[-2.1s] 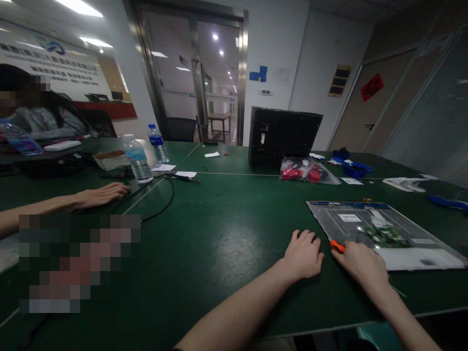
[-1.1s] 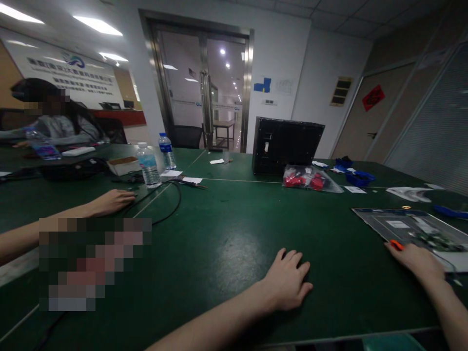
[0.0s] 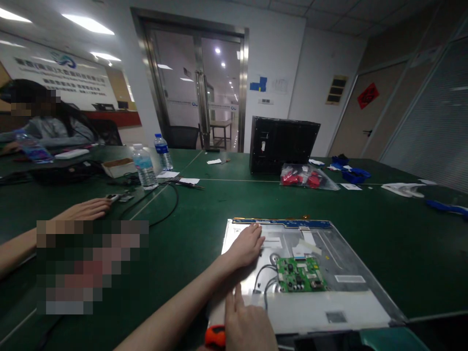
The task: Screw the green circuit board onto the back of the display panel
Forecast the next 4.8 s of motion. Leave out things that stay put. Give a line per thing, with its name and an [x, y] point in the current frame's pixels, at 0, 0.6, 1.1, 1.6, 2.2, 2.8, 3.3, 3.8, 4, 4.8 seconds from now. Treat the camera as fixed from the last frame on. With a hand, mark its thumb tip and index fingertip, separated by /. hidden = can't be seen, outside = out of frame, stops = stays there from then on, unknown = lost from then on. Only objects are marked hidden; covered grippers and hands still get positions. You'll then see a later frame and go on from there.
silver display panel: [294, 269] [246, 280] [228, 281] stops
green circuit board: [301, 274] [252, 288] [234, 289] [233, 288] [229, 290] stops
orange and black screwdriver: [218, 337] [276, 291] [279, 257] [272, 275] [267, 277] [265, 266] [216, 246] [194, 288] [190, 294] [199, 274]
left hand: [263, 239]/[263, 231] [220, 252]/[223, 238] [202, 253]/[208, 238] [198, 252]/[203, 243] [177, 302]/[197, 271] [178, 306]/[201, 283] [179, 307]/[193, 291] [185, 282]/[188, 287] [184, 281]/[189, 286] [195, 260]/[202, 260]
right hand: outside/[231, 293] [263, 297]/[260, 282] [272, 263]/[268, 255] [266, 283]/[262, 281] [264, 290]/[264, 282] [262, 278]/[264, 273] [214, 259]/[218, 254] [194, 296]/[189, 291] [194, 303]/[183, 302] [198, 285]/[195, 283]

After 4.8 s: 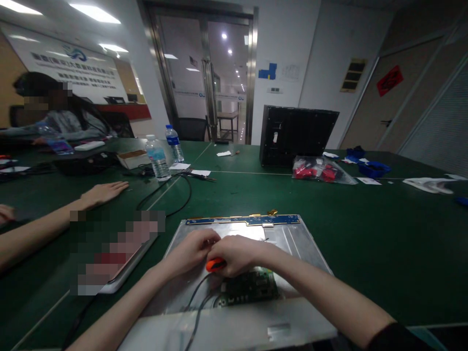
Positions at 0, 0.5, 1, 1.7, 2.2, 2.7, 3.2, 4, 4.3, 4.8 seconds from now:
green circuit board: [249, 284] [249, 284] [249, 284] [249, 282] [247, 282] [251, 269] [250, 277] [249, 281] stops
orange and black screwdriver: [216, 265] [260, 233] [272, 233] [274, 270] [275, 293] [286, 266] [286, 276] [288, 262] [282, 271] [281, 273]
left hand: [212, 251]/[218, 252] [204, 287]/[210, 290] [209, 277]/[208, 284] [221, 249]/[223, 246] [219, 261]/[230, 262] [227, 271]/[234, 264] [225, 275]/[233, 269] [223, 261]/[228, 261] [222, 266]/[228, 261] [225, 273]/[231, 268]
right hand: [216, 276]/[213, 274] [257, 240]/[254, 241] [268, 239]/[266, 241] [278, 280]/[259, 266] [274, 283]/[266, 280] [277, 271]/[270, 262] [275, 285]/[273, 273] [279, 274]/[271, 258] [276, 300]/[265, 264] [276, 302]/[264, 265]

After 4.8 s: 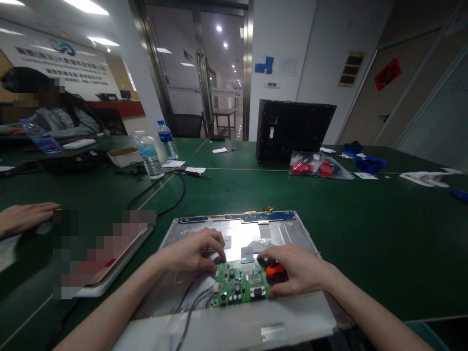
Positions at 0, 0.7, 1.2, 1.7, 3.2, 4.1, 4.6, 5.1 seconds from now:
silver display panel: [237, 271] [237, 271] [237, 271] [236, 270] [241, 254] stops
green circuit board: [241, 282] [241, 281] [241, 280] [242, 280] [249, 259] stops
orange and black screwdriver: [276, 271] [279, 262] [309, 222] [294, 248] [267, 212] [264, 212] [264, 211] [261, 209]
left hand: [218, 273]/[224, 267] [217, 266]/[224, 261] [213, 232]/[213, 237] [203, 253]/[210, 235] [219, 227]/[219, 230] [230, 245]/[229, 247] [233, 248]/[231, 247] [233, 243]/[231, 245]
right hand: [270, 301]/[258, 263] [271, 280]/[259, 250] [309, 200]/[296, 212] [295, 223]/[286, 243] [273, 188]/[265, 208] [271, 188]/[262, 208] stops

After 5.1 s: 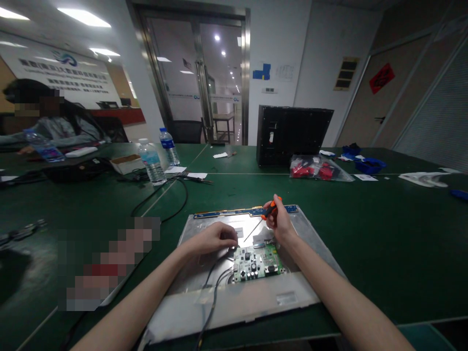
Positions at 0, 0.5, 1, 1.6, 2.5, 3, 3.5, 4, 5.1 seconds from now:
orange and black screwdriver: [265, 214] [261, 205] [248, 205] [245, 217] [240, 218] stops
right hand: [273, 191]/[267, 208] [258, 203]/[262, 206] [241, 210]/[254, 186] [243, 222]/[249, 199] [239, 226]/[243, 202] stops

